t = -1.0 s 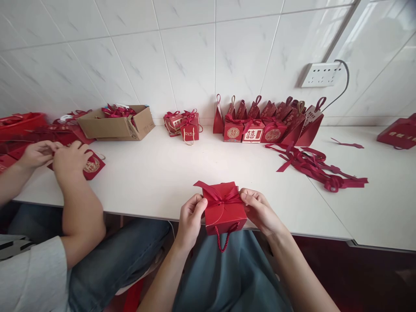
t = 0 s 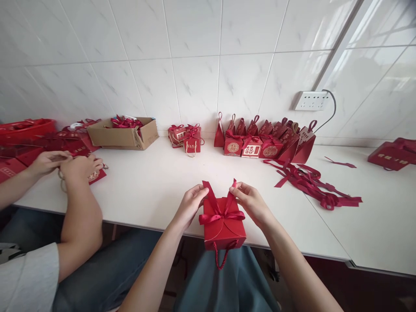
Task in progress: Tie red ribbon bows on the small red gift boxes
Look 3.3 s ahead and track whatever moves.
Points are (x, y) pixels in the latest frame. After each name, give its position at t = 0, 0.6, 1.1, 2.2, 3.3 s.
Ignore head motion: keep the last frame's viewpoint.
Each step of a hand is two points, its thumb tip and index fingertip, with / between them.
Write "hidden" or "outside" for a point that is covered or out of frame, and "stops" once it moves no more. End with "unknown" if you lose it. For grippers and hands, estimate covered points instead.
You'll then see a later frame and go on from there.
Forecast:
red gift box with red cord handles: (223, 224) (223, 221) (223, 222) (225, 222) (238, 212)
left hand: (210, 188)/(210, 194) (209, 189)/(208, 193) (207, 209)/(196, 226) (195, 203)/(201, 201) (223, 227)/(220, 241)
right hand: (230, 186)/(233, 192) (224, 185)/(225, 185) (235, 207)/(247, 225) (246, 230)/(250, 224) (240, 234)/(256, 191)

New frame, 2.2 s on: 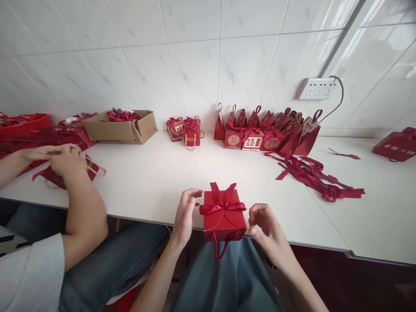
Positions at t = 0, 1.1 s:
red gift box with red cord handles: (224, 215) (238, 205)
left hand: (193, 196)/(199, 194) (221, 220)/(218, 234)
right hand: (245, 223)/(249, 217) (239, 227)/(256, 184)

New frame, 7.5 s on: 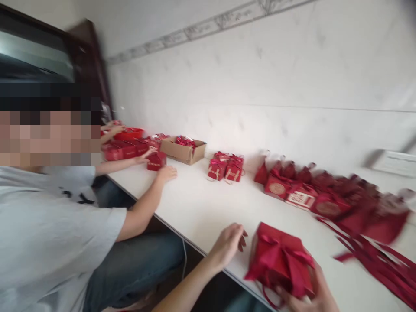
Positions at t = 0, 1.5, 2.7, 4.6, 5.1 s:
red gift box with red cord handles: (281, 262) outside hidden hidden hidden
left hand: (241, 225)/(248, 239) (345, 282)/(343, 290) (332, 295)/(324, 299) (219, 179)/(213, 175) (221, 171)/(205, 166)
right hand: (281, 274)/(296, 245) outside unknown

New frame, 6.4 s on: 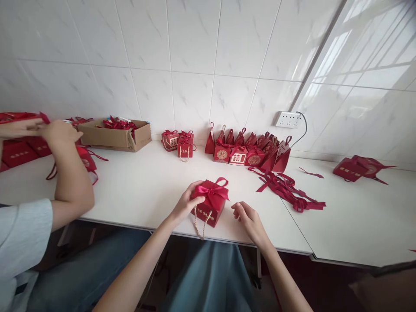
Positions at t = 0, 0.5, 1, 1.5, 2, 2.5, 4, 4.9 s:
red gift box with gold cord handles: (210, 203) (212, 203) (215, 204) (225, 222) (228, 205) (222, 206) (222, 214) (228, 212)
left hand: (206, 198)/(203, 183) (204, 202)/(198, 211) (211, 205)/(199, 215) (156, 167)/(157, 171) (206, 129)/(221, 132) (198, 149)/(194, 164) (217, 201)/(217, 203) (224, 195)/(221, 200)
right hand: (237, 202)/(232, 212) (218, 204)/(219, 223) (225, 204)/(221, 220) (286, 179)/(287, 190) (250, 131)/(235, 141) (262, 151)/(266, 170) (227, 199)/(226, 202) unknown

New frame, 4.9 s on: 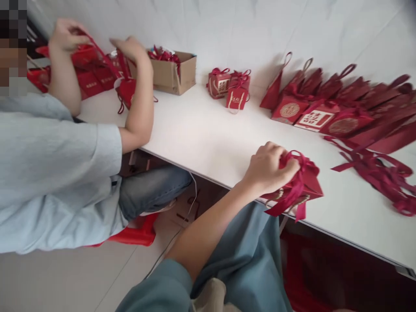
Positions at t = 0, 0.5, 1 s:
red gift box with gold cord handles: (296, 180) (285, 182) (277, 175)
left hand: (294, 159)/(287, 164) (273, 160)/(276, 155) (217, 161)/(220, 162)

